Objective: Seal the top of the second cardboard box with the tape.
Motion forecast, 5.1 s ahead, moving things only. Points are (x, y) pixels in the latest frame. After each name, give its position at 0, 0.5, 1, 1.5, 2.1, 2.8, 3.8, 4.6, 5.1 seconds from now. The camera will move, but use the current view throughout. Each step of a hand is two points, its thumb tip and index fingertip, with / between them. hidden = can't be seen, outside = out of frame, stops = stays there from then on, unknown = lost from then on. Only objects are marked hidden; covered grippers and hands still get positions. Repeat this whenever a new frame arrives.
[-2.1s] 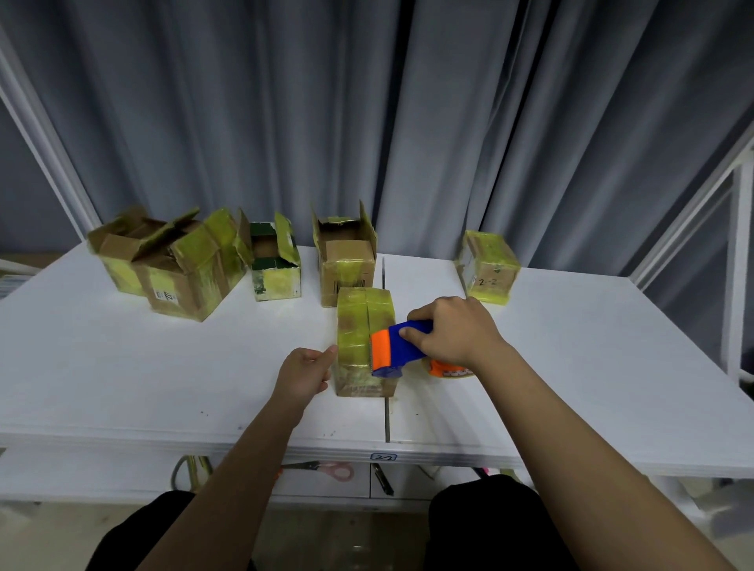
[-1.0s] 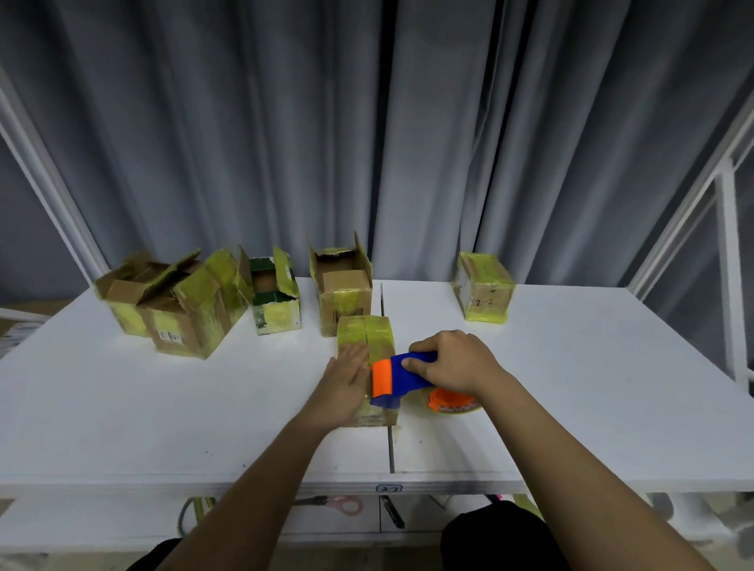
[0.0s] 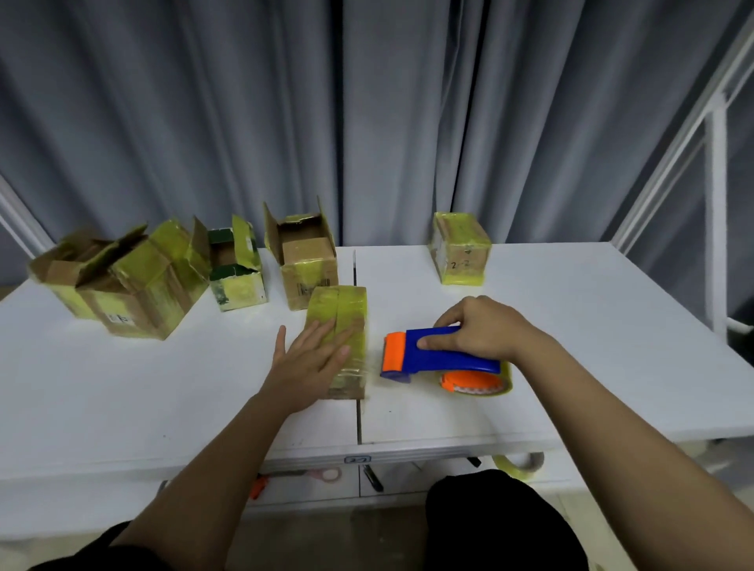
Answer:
blue and orange tape dispenser: (445, 359) (446, 373) (461, 372) (429, 346) stops
left hand: (349, 344)/(354, 325) (358, 361)/(355, 324) (361, 359)/(355, 327) (358, 358)/(353, 324) (341, 348)/(349, 324) (274, 376)/(279, 371) (304, 378)/(307, 346) (335, 383)/(305, 359) (323, 372)/(290, 332)
right hand: (419, 337)/(431, 335) (412, 354)/(439, 351) (408, 373)/(401, 366) (415, 392)/(412, 354) (364, 356)/(351, 339) (362, 362)/(346, 349) (343, 396)/(337, 357) (341, 399)/(337, 354) (349, 375)/(333, 354)

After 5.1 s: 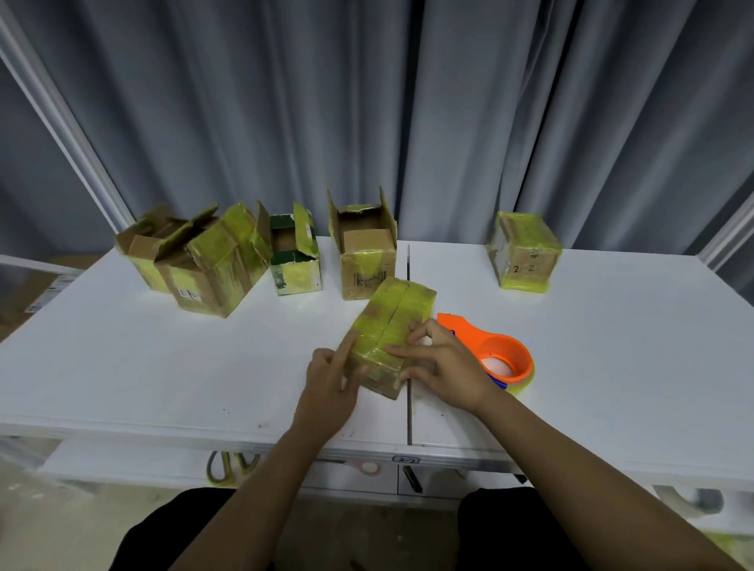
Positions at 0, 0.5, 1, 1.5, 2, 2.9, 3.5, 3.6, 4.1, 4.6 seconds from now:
closed oblong yellow-taped cardboard box: (389, 337) (389, 338) (389, 336) (387, 327) (362, 352) (388, 341) stops
blue and orange tape dispenser: (489, 353) (489, 353) (489, 353) (481, 348) (474, 337) (466, 335) (438, 339) (435, 336) (474, 353) (472, 367)
left hand: (380, 366)/(347, 323) (380, 369)/(354, 331) (391, 402)/(366, 359) (418, 350)/(385, 327) (340, 341)/(351, 319) (403, 298)/(410, 305) (375, 291)/(381, 301) (369, 290)/(377, 300) (350, 287)/(355, 295) (343, 310)/(351, 312)
right hand: (402, 372)/(388, 349) (402, 372)/(389, 349) (401, 372)/(391, 343) (470, 369)/(485, 339) (495, 351)/(489, 313) (497, 342)/(478, 315) (432, 378)/(452, 323) (430, 375)/(447, 320) (464, 344)/(475, 314) (459, 361)/(469, 341)

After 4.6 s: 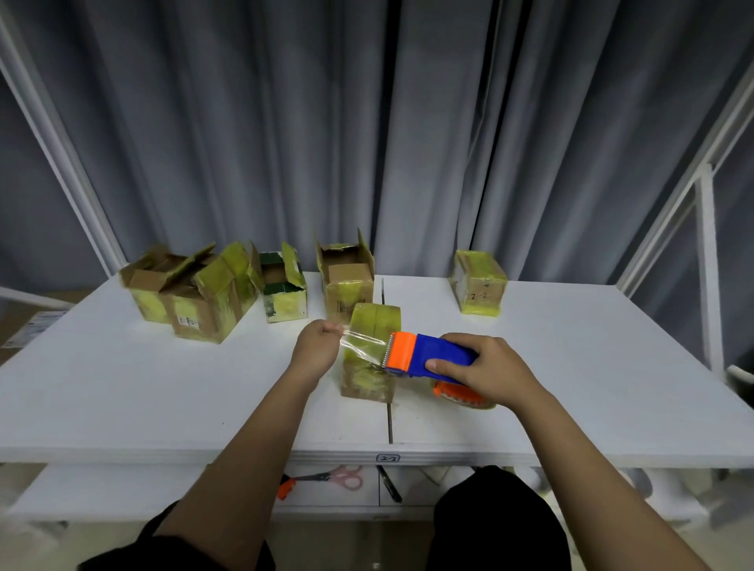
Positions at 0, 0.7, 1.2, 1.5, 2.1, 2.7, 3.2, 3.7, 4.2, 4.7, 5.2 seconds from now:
blue and orange tape dispenser: (438, 364) (444, 373) (448, 364) (446, 364) (445, 366) (442, 368) (441, 370) (444, 371) (446, 378) (488, 394) (448, 372)
left hand: (334, 327)/(340, 329) (327, 316)/(322, 325) (332, 344)/(327, 357) (331, 346)/(323, 365) (337, 351)/(317, 369) (343, 354)/(337, 378) (338, 361)/(335, 378) (373, 335)/(379, 324) (392, 351)/(394, 327) (399, 353)/(395, 329) (401, 363)/(382, 327)
right hand: (428, 359)/(435, 346) (438, 367)/(445, 354) (427, 350)/(440, 338) (425, 351)/(440, 338) (422, 356)/(436, 346) (419, 356)/(433, 352) (419, 358)/(434, 351) (422, 361)/(435, 357) (433, 365)/(436, 359) (466, 383)/(475, 376) (427, 367)/(437, 363)

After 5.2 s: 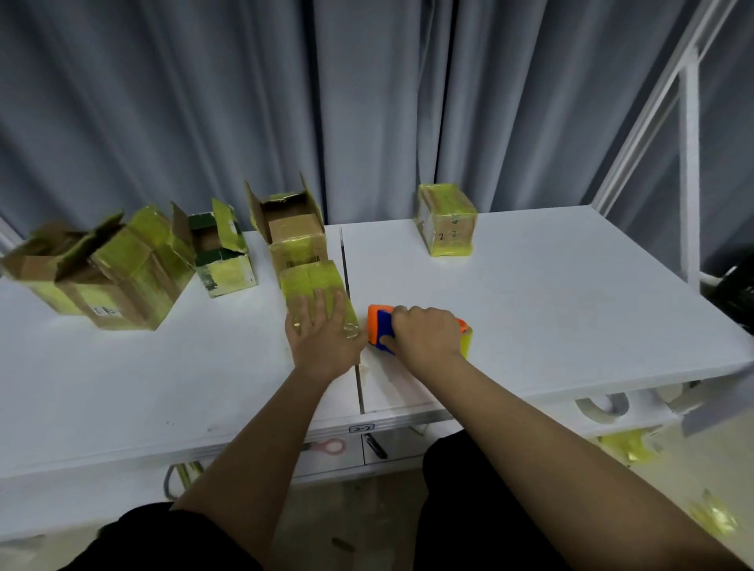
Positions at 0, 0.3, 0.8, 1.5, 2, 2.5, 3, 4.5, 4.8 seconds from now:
blue and orange tape dispenser: (416, 330) (403, 323) (403, 323) (434, 343) (412, 313) (410, 307) (414, 317) stops
left hand: (364, 326)/(338, 287) (360, 323)/(331, 286) (358, 322)/(326, 287) (346, 318)/(332, 289) (350, 327)/(332, 295) (328, 320)/(326, 291) stops
right hand: (391, 327)/(403, 320) (378, 319)/(393, 309) (375, 321)/(393, 314) (424, 338)/(426, 317) (396, 315)/(389, 305) (411, 345)/(401, 307) (358, 333)/(368, 312) (348, 346)/(339, 327) (340, 356)/(348, 322)

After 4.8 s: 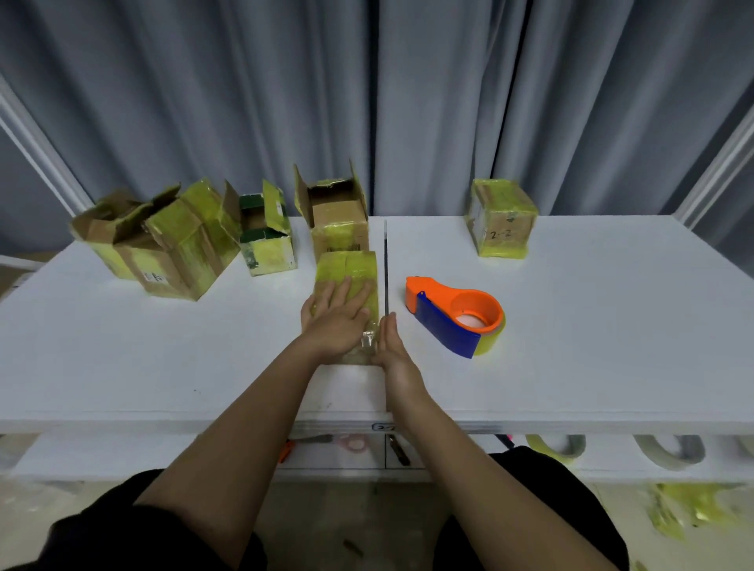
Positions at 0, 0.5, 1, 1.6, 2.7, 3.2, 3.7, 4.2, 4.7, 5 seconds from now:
closed oblong yellow-taped cardboard box: (346, 306) (343, 311) (341, 306) (331, 306) (333, 305) stops
left hand: (364, 305)/(366, 280) (359, 307)/(363, 276) (329, 298)/(335, 252) (308, 334)/(313, 313) (321, 348)/(311, 316) (343, 329)/(310, 317) (308, 346)/(289, 288) (336, 355)/(283, 289) (313, 348)/(281, 305) (333, 347)/(270, 287)
right hand: (372, 346)/(384, 312) (386, 372)/(398, 321) (394, 339)/(357, 310) (366, 326)/(352, 312) (361, 343)/(349, 308) (384, 344)/(349, 306) (346, 327)/(336, 301) (345, 325)/(334, 297) (335, 322)/(328, 298) (337, 326)/(328, 300)

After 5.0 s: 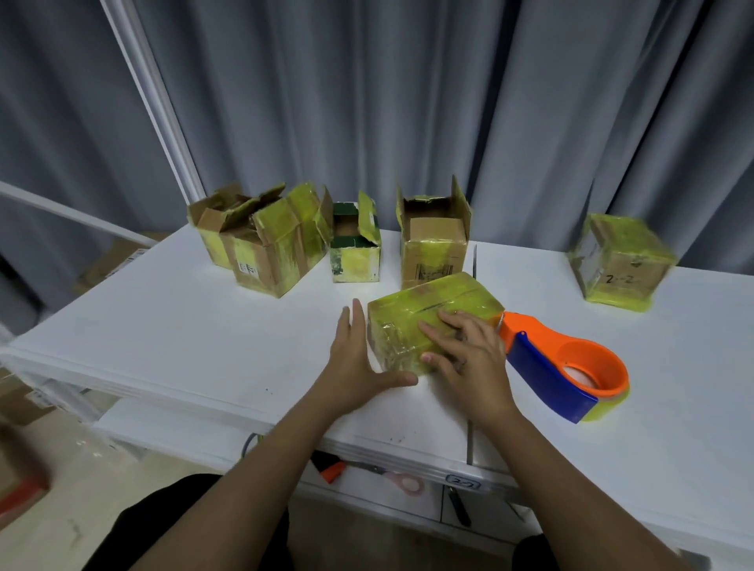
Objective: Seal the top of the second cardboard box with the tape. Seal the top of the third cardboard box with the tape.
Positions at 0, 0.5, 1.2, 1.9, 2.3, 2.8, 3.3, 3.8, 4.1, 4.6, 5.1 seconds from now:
closed oblong yellow-taped cardboard box: (432, 324) (431, 326) (433, 323) (405, 312) (528, 254) (735, 358) (736, 303) (697, 270) stops
open brown cardboard box with barcode: (434, 240) (434, 240) (434, 240) (434, 240) (434, 240) (434, 240) (434, 240) (434, 240) (434, 240) (439, 268) (425, 328)
left hand: (417, 374)/(359, 297) (387, 345)/(377, 298) (408, 372)/(381, 362) (412, 356)/(354, 288) (552, 356)/(478, 236) (683, 327)/(648, 287) (656, 286)/(654, 253) (593, 246)/(597, 234) (460, 216)/(470, 214) (361, 260)/(366, 247) (355, 307)/(349, 258)
right hand: (424, 351)/(418, 321) (424, 346)/(419, 317) (423, 349)/(418, 319) (429, 338)/(418, 296) (544, 282)/(557, 266) outside (738, 310)/(752, 294) (656, 254)/(652, 227) (504, 230)/(511, 201) (483, 260)/(480, 258) (526, 307)/(515, 288)

